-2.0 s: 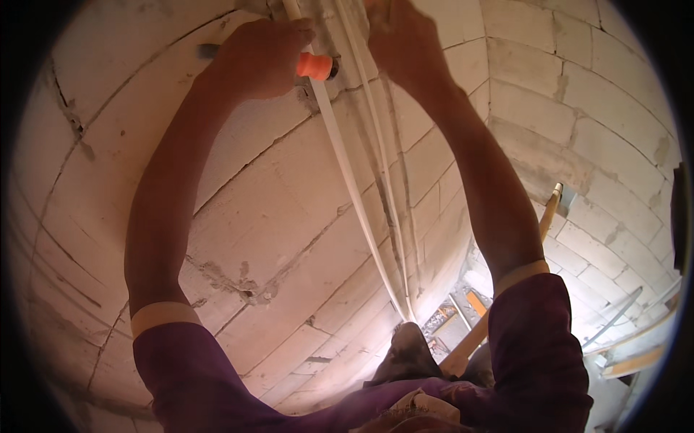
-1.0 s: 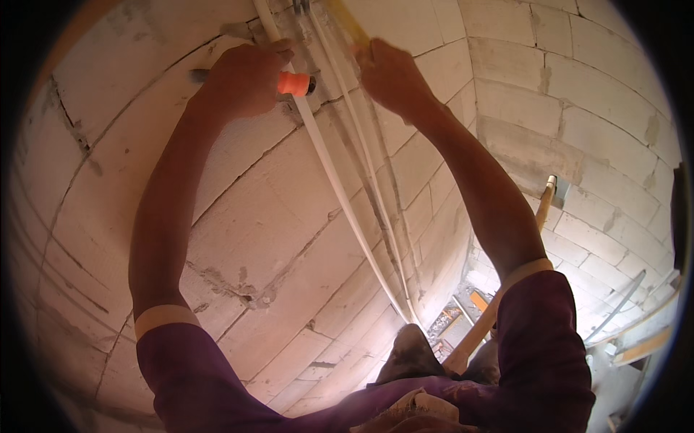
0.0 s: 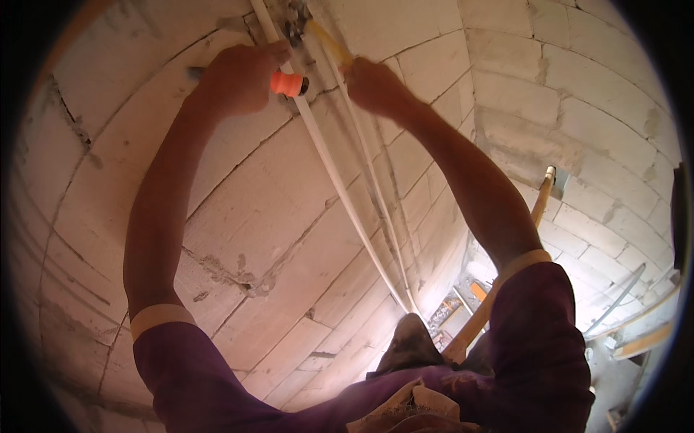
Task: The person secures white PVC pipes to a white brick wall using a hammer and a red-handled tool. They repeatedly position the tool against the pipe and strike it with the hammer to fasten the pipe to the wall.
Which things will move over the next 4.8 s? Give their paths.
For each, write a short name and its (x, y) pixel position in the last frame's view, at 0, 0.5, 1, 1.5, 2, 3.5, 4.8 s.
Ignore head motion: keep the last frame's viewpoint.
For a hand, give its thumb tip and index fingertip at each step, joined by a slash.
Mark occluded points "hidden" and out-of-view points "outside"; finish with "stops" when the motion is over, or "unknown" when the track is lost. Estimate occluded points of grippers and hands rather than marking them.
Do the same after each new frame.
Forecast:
yellow-handled claw hammer: (336, 51) (331, 33) (327, 7) outside outside outside outside
long white PVC pipe: (334, 175) (334, 176) (333, 178) (336, 174) (328, 160) stops
right hand: (351, 64)/(347, 62) (346, 64)/(352, 63) (334, 48)/(333, 45) (318, 8)/(318, 7) outside outside/(310, 2) outside/(311, 4)

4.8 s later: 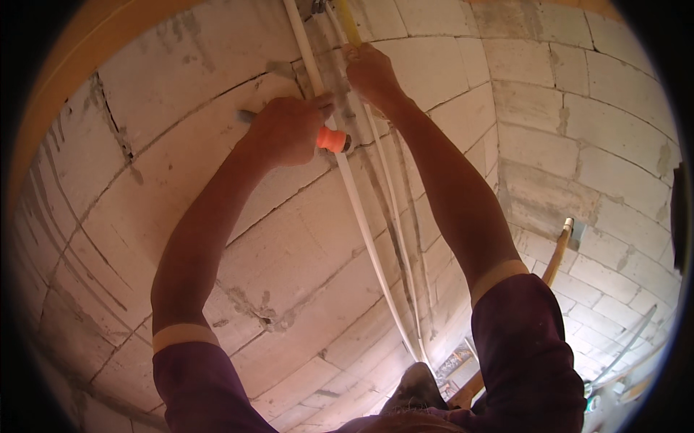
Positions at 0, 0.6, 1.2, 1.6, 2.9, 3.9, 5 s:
yellow-handled claw hammer: (350, 30) (349, 18) (340, 25) (333, 21) (342, 28) (353, 23) (359, 14)
left hand: (294, 139)/(320, 113) (292, 142)/(316, 114) (301, 141)/(320, 118) (300, 141)/(320, 116) (310, 141)/(322, 112) (297, 139)/(315, 118) (299, 141)/(320, 117)
right hand: (345, 45)/(351, 56) (339, 29)/(344, 43) (336, 36)/(341, 46) (326, 41)/(336, 46) (336, 32)/(344, 48) (345, 31)/(351, 48) (343, 31)/(351, 43)

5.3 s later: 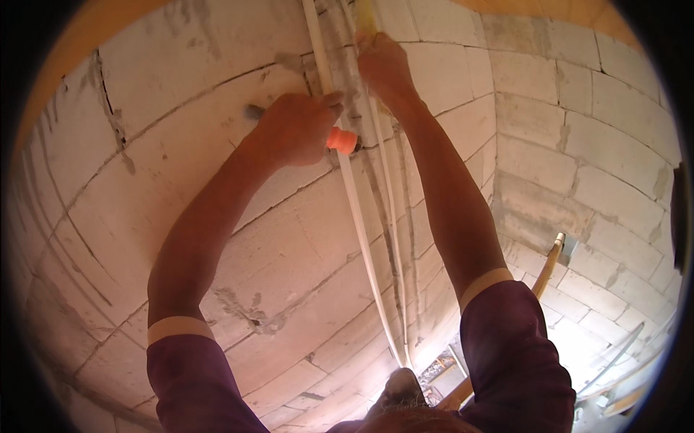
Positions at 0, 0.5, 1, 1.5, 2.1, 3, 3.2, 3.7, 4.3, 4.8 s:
yellow-handled claw hammer: (367, 23) (381, 22) (364, 22) (387, 17) (363, 27) (358, 29) (365, 28) (567, 219) (520, 273) (503, 290)
red-handled chisel: (306, 129) (309, 128) (307, 127) (310, 127) (312, 127) (303, 126) (311, 125) (315, 127) (318, 73) (294, 19)
long white PVC pipe: (356, 208) (358, 207) (356, 207) (358, 207) (357, 209) (353, 210) (357, 210) (356, 207) (355, 192) (346, 188)
left hand: (306, 139)/(328, 116) (308, 138)/(328, 116) (308, 138)/(329, 117) (310, 136)/(329, 117) (314, 139)/(336, 104) (309, 136)/(335, 105) (313, 136)/(336, 108) (312, 139)/(329, 123) (338, 75)/(335, 68) (317, 19)/(312, 14)
right hand: (360, 32)/(365, 47) (365, 34)/(368, 50) (363, 42)/(365, 55) (368, 32)/(368, 45) (350, 52)/(356, 61) (352, 47)/(353, 55) (362, 56)/(367, 71) (563, 226)/(556, 246) (521, 279)/(509, 296) (500, 300)/(494, 314)

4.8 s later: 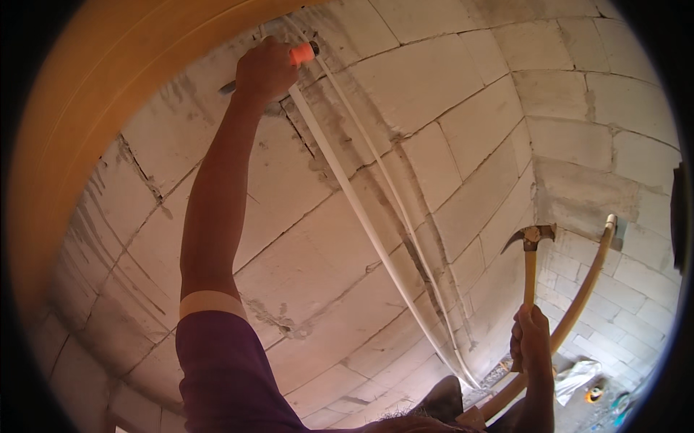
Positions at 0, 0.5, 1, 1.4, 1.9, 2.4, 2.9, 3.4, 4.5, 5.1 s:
yellow-handled claw hammer: (529, 292) (524, 305) (525, 308) (539, 307) (466, 206) (364, 82) (317, 51) (314, 53) (447, 103) (340, 63)
red-handled chisel: (271, 68) (265, 66) (266, 62) (268, 63) (259, 90) (280, 121) (277, 128) (280, 128) stops
left hand: (290, 62)/(286, 57) (284, 61)/(280, 56) (281, 60)/(276, 54) (284, 57)/(279, 50) (289, 79)/(280, 65) (311, 131)/(308, 103) (293, 138)/(304, 101) (292, 136)/(304, 101) (296, 138)/(302, 105) (294, 133)/(305, 100)
right hand: (525, 303)/(519, 319) (517, 318)/(515, 329) (517, 322)/(516, 333) (530, 320)/(528, 331) (466, 224)/(466, 238) (365, 96)/(367, 109) (314, 87)/(313, 84) (312, 91)/(311, 91) (440, 104)/(441, 122) (337, 72)/(338, 84)

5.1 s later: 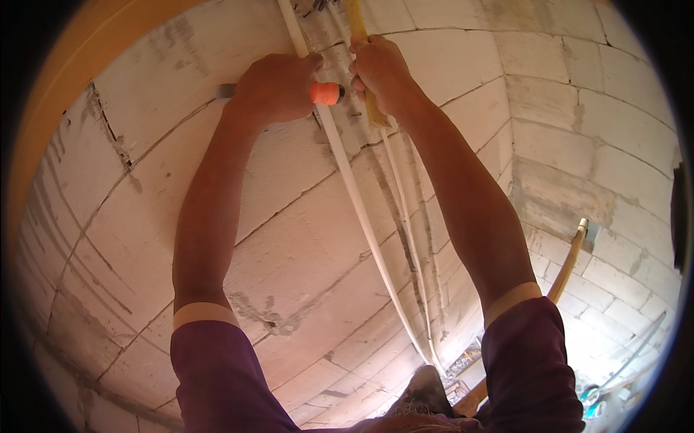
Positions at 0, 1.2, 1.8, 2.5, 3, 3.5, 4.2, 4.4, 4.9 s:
yellow-handled claw hammer: (358, 32) (343, 8) (433, 64) (352, 29) (343, 26) (344, 22) (474, 164) (474, 222) (495, 278)
red-handled chisel: (283, 92) (298, 86) (297, 90) (284, 100) (283, 99) (282, 99) (286, 100) (289, 100) (389, 310)
long white PVC pipe: (355, 193) (366, 184) (362, 184) (355, 200) (354, 194) (354, 194) (358, 194) (358, 191) (386, 261)
left hand: (295, 99)/(311, 66) (324, 93)/(318, 72) (309, 99)/(317, 74) (299, 103)/(314, 74) (298, 105)/(311, 74) (296, 103)/(314, 69) (301, 108)/(310, 69) (313, 112)/(319, 72) (414, 307)/(409, 295)
right hand: (353, 42)/(351, 54) (345, 33)/(343, 34) (428, 66)/(426, 87) (345, 36)/(345, 48) (341, 39)/(348, 46) (340, 36)/(346, 45) (470, 172)/(467, 190) (463, 234)/(466, 246) (479, 291)/(482, 289)

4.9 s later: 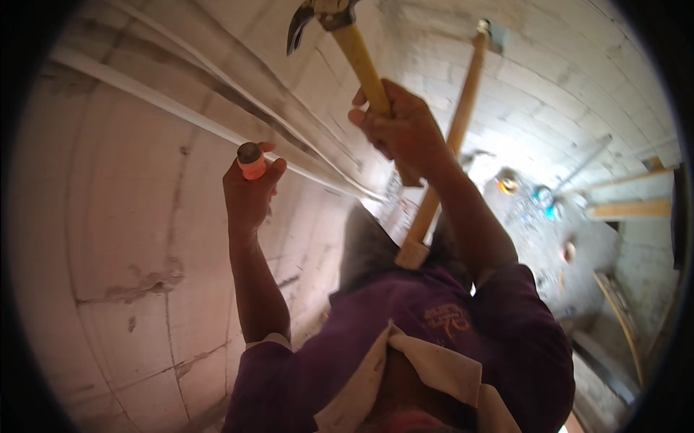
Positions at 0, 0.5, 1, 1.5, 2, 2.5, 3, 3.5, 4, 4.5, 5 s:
yellow-handled claw hammer: (373, 87) (472, 173) (481, 116) (432, 108) (427, 111) (431, 106) (428, 106) (429, 107) (428, 105) (425, 101) (419, 106)
red-handled chisel: (257, 182) (323, 251) (343, 266) (344, 267) (346, 266) (345, 264) (344, 265) (340, 268) (341, 267) (345, 255) (333, 265)
left hand: (284, 163)/(274, 151) (340, 249)/(331, 245) (361, 273)/(351, 271) (359, 273)/(351, 272) (360, 277)/(348, 270) (359, 275)/(351, 269) (357, 273)/(348, 270) (351, 280)/(344, 275) (354, 278)/(345, 274) (357, 266)/(348, 265) (349, 273)/(339, 274)
right hand: (353, 111)/(359, 107) (460, 182)/(466, 188) (469, 128)/(477, 134) (429, 113)/(442, 116) (429, 116)/(441, 119) (432, 111)/(446, 115) (430, 112)/(443, 116) (429, 113)/(441, 118) (430, 114)/(441, 117) (429, 111)/(440, 113) (425, 114)/(432, 118)

